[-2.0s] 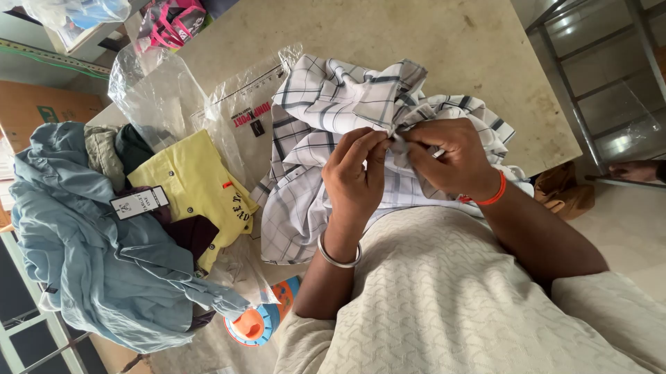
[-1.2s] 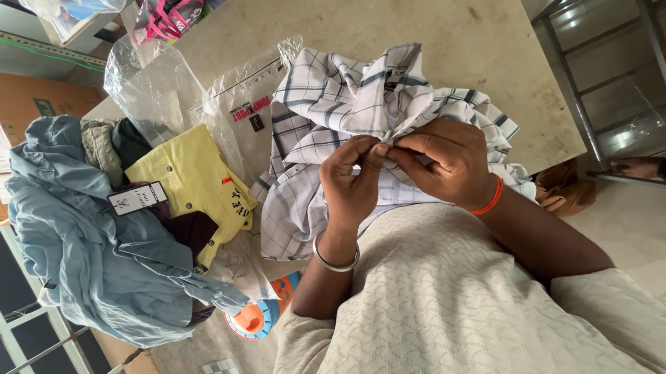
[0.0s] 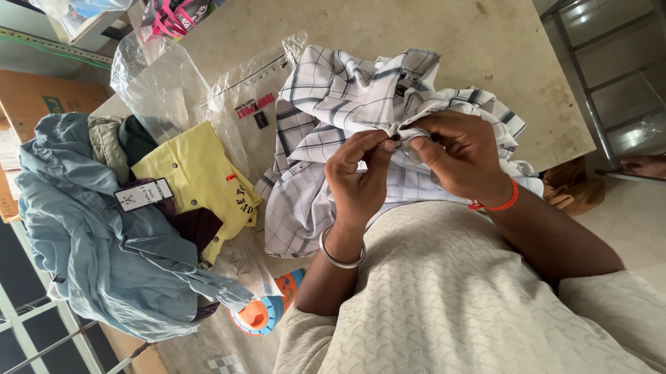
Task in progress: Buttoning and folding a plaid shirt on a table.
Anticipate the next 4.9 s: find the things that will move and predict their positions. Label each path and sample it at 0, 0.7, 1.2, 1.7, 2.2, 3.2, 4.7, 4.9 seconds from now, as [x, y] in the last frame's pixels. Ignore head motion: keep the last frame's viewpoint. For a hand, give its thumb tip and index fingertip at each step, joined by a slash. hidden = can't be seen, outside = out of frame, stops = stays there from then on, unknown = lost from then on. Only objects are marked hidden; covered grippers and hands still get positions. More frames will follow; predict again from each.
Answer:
left hand: [393, 141]/[389, 138] [389, 142]/[385, 139] [390, 142]/[384, 138] [395, 149]/[396, 142] [391, 143]/[389, 138] [390, 145]/[390, 136] [409, 150]/[411, 133] [406, 152]/[410, 140]
right hand: [415, 140]/[407, 133] [408, 144]/[405, 134] [429, 147]/[410, 138] [412, 148]/[417, 142] [396, 152]/[405, 140] [399, 151]/[413, 135] [422, 138]/[425, 134] [415, 144]/[425, 143]

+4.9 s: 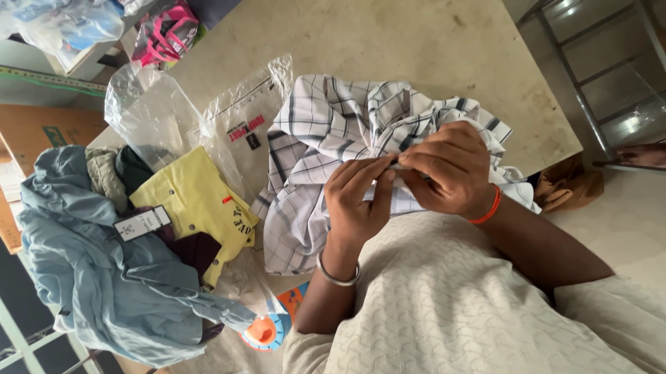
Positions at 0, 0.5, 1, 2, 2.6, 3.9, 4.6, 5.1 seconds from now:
white plaid shirt: [364, 145] [362, 144] [374, 143] [360, 147] [355, 153] [351, 164] [391, 188] [407, 189]
left hand: [389, 169]/[391, 157] [388, 166]/[389, 151] [390, 165]/[392, 154] [396, 177]/[396, 153] [381, 184]/[388, 163] [394, 205]/[396, 188] [367, 177]/[382, 184] [374, 185]/[372, 141]
right hand: [398, 160]/[406, 160] [396, 165]/[402, 157] [397, 164]/[405, 156] [403, 160]/[405, 159] [391, 172]/[396, 173] [411, 189]/[421, 194] [418, 172]/[424, 99] [516, 133]/[480, 109]

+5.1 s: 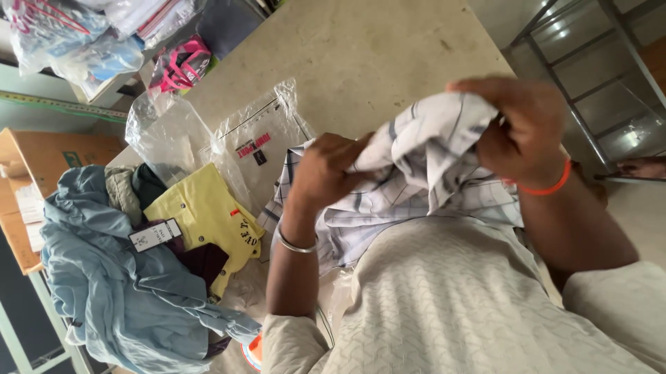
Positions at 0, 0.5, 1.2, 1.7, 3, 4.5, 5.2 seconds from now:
white plaid shirt: [401, 171] [380, 115] [391, 109] [396, 106] [401, 108] [401, 112] [401, 113]
left hand: [371, 174]/[369, 131] [314, 25]/outside [313, 174]/[300, 163] [325, 176]/[325, 158] [378, 117]/[380, 108] [413, 153]/[408, 136] [415, 153]/[405, 140]

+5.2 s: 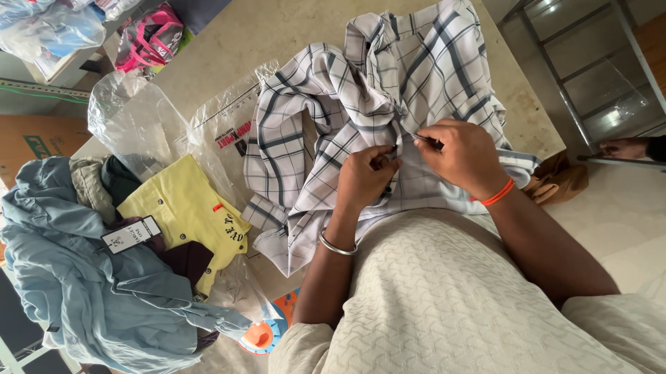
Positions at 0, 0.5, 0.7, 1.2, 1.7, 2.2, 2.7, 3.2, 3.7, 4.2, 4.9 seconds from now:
left hand: [399, 163]/[389, 148] [405, 151]/[398, 139] [397, 142]/[399, 139] [399, 147]/[398, 145] stops
right hand: [418, 142]/[420, 135] [417, 146]/[415, 142] [417, 148]/[414, 143] [418, 145]/[415, 141] [413, 149]/[411, 143] [412, 149]/[410, 142] [415, 150]/[411, 146] [410, 154]/[406, 146] [415, 149]/[405, 142] [407, 152]/[409, 144] [407, 152]/[410, 144]

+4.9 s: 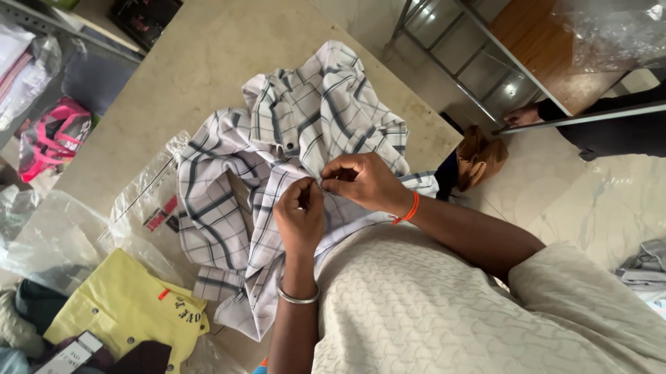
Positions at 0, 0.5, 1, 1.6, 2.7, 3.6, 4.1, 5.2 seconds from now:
left hand: [315, 185]/[314, 183] [320, 182]/[319, 185] [319, 186]/[323, 186] [319, 187]/[325, 192] [317, 186]/[323, 189] [248, 121]/[255, 122] [310, 216]/[286, 201] [325, 212]/[324, 204]
right hand: [325, 188]/[326, 179] [325, 186]/[325, 178] [323, 189]/[323, 180] [327, 185]/[327, 187] [328, 182]/[327, 182] [332, 171]/[331, 160] [383, 215]/[376, 190] [330, 206]/[335, 184]

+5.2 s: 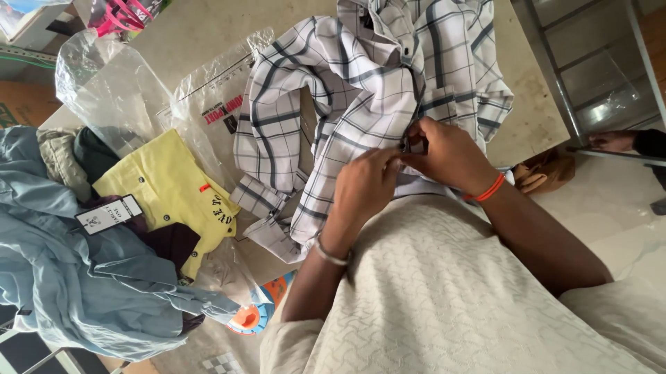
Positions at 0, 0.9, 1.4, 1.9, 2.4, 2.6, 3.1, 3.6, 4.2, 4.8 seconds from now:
left hand: [397, 163]/[397, 155] [388, 148]/[380, 130] [373, 151]/[367, 129] [379, 152]/[376, 139] [388, 154]/[387, 141] [391, 153]/[390, 141] [393, 147]/[394, 137] [401, 147]/[400, 139] [406, 151]/[404, 143] [404, 146]/[402, 141]
right hand: [401, 159]/[414, 137] [443, 153]/[448, 133] [416, 164]/[414, 147] [405, 151]/[406, 145] [429, 147]/[425, 145] [424, 153]/[423, 151] [418, 155]/[422, 154] [418, 154]/[418, 149] stops

